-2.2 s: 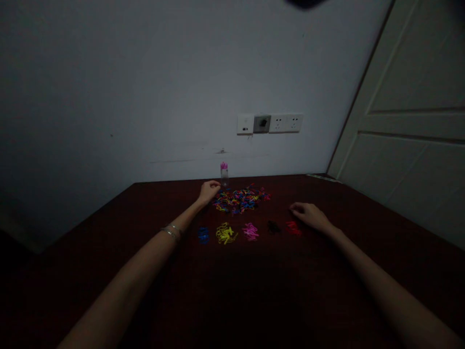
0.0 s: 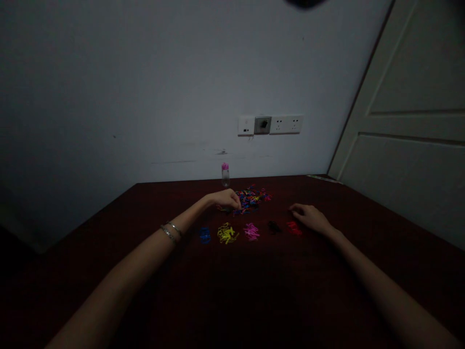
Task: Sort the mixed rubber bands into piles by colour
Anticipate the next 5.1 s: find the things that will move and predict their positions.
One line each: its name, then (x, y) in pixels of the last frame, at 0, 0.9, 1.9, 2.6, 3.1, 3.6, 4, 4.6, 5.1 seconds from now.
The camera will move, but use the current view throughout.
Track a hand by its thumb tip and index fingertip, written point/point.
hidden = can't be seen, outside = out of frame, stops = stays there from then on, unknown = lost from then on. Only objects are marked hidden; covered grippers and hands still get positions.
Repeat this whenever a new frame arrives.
blue rubber band: hidden hidden (268, 204) (252, 201) (211, 213) hidden hidden hidden hidden
left hand: (239, 209)/(240, 210) (208, 196)/(208, 198) (203, 197)/(205, 199) (203, 198)/(206, 200) (203, 198)/(206, 200) (205, 199)/(207, 201) (210, 203)/(211, 201) (213, 203)/(213, 203) (219, 200)/(219, 201)
right hand: (294, 213)/(289, 210) (294, 213)/(290, 210) (273, 208)/(268, 207) (259, 207)/(252, 203) (221, 219)/(211, 213) (244, 206)/(237, 201) (289, 203)/(285, 199) (292, 205)/(288, 202) (292, 205)/(288, 202)

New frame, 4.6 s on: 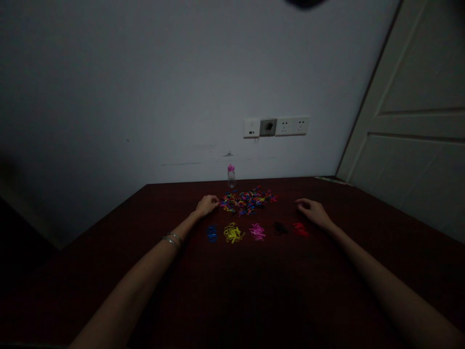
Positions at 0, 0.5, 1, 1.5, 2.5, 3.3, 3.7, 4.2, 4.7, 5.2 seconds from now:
pink rubber band: (219, 204) (226, 200) (254, 225) hidden hidden hidden hidden hidden hidden hidden
red rubber band: hidden hidden hidden hidden (279, 196) (277, 194) (282, 199) (293, 217) (294, 226) (294, 226)
left hand: (219, 204)/(219, 204) (225, 201)/(225, 202) (252, 224)/(253, 225) (216, 187)/(217, 193) (203, 191)/(209, 195) (203, 191)/(208, 196) (204, 191)/(208, 196) (206, 192)/(210, 197) (218, 199)/(218, 201) (220, 207)/(219, 208)
right hand: (299, 206)/(295, 203) (298, 206)/(294, 204) (298, 207)/(294, 205) (298, 207)/(293, 205) (285, 197)/(278, 195) (281, 196)/(275, 194) (289, 202)/(282, 199) (297, 218)/(290, 215) (299, 207)/(297, 208) (299, 209)/(296, 209)

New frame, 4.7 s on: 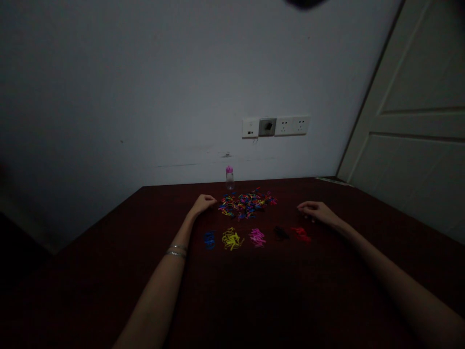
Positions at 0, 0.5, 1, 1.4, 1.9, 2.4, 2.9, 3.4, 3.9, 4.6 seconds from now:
pink rubber band: hidden (218, 207) (217, 204) (223, 203) (252, 228) hidden hidden hidden hidden hidden
left hand: (216, 201)/(216, 204) (218, 210)/(218, 210) (214, 206)/(215, 207) (221, 205)/(223, 206) (251, 227)/(251, 228) (232, 202)/(229, 206) (199, 199)/(198, 203) stops
right hand: (299, 209)/(298, 210) (300, 211)/(297, 211) (301, 211)/(298, 211) (300, 211)/(297, 211) (300, 211)/(298, 211) (300, 210)/(297, 210) (294, 208)/(288, 201) (275, 203)/(275, 199) stops

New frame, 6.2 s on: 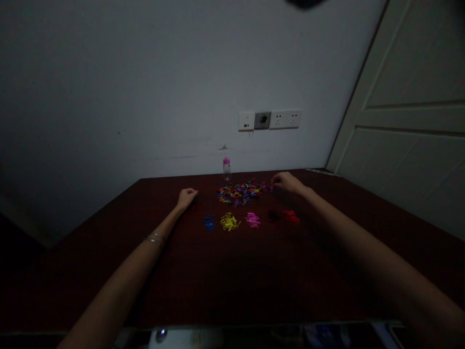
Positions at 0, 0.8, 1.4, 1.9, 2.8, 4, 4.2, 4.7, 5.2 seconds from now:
pink rubber band: (272, 185) (260, 197) (256, 204) hidden hidden hidden hidden hidden hidden
blue rubber band: hidden hidden hidden hidden (217, 197) (209, 217) (209, 217) hidden hidden
left hand: (198, 192)/(197, 195) (198, 192)/(197, 196) (198, 192)/(197, 196) (200, 194)/(199, 198) (216, 197)/(218, 195) (204, 216)/(209, 217) (203, 212)/(208, 213) (200, 189)/(202, 193) (197, 189)/(200, 191)
right hand: (275, 185)/(271, 186) (262, 197)/(261, 196) (259, 206)/(256, 205) (281, 195)/(279, 195) (282, 196)/(280, 197) (283, 197)/(280, 198) (283, 197)/(280, 198) (280, 198)/(279, 198) (270, 197)/(268, 193)

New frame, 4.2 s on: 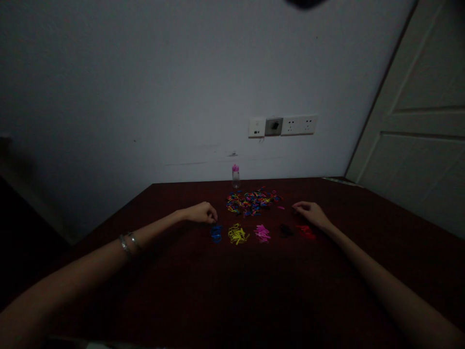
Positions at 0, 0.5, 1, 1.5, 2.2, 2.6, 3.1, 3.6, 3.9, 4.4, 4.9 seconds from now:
pink rubber band: (281, 207) (281, 207) (281, 207) (279, 207) (263, 217) hidden hidden hidden hidden hidden hidden
left hand: (212, 221)/(217, 222) (209, 196)/(211, 199) (206, 195)/(209, 198) (206, 196)/(209, 198) (204, 196)/(207, 198) (203, 194)/(206, 197) (209, 196)/(211, 198) (240, 215)/(244, 210) stops
right hand: (296, 208)/(293, 209) (293, 208)/(291, 208) (282, 207)/(279, 202) (284, 208)/(278, 204) (269, 220)/(263, 219) (286, 209)/(281, 208) (294, 208)/(290, 208) stops

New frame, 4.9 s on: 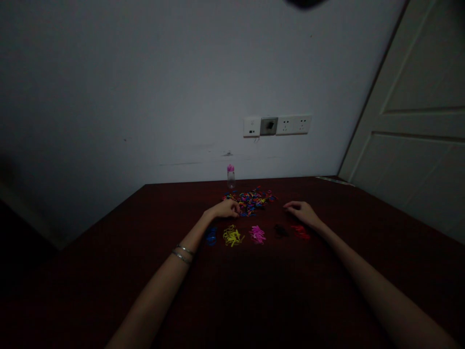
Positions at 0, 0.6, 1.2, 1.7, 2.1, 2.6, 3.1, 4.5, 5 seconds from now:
pink rubber band: (239, 215) (236, 214) (235, 213) (240, 213) (251, 226) hidden hidden hidden hidden
left hand: (237, 217)/(239, 215) (232, 215)/(236, 214) (232, 214)/(234, 215) (237, 215)/(239, 216) (246, 225)/(250, 227) (242, 212)/(243, 213) (208, 195)/(208, 196) (209, 198)/(209, 198) (209, 199)/(210, 199)
right hand: (288, 209)/(284, 208) (288, 209)/(284, 209) (288, 209)/(284, 209) (288, 208)/(284, 209) (288, 209)/(284, 209) (288, 209)/(283, 209) (278, 209)/(273, 208) (276, 209)/(271, 208) (276, 212)/(282, 222)

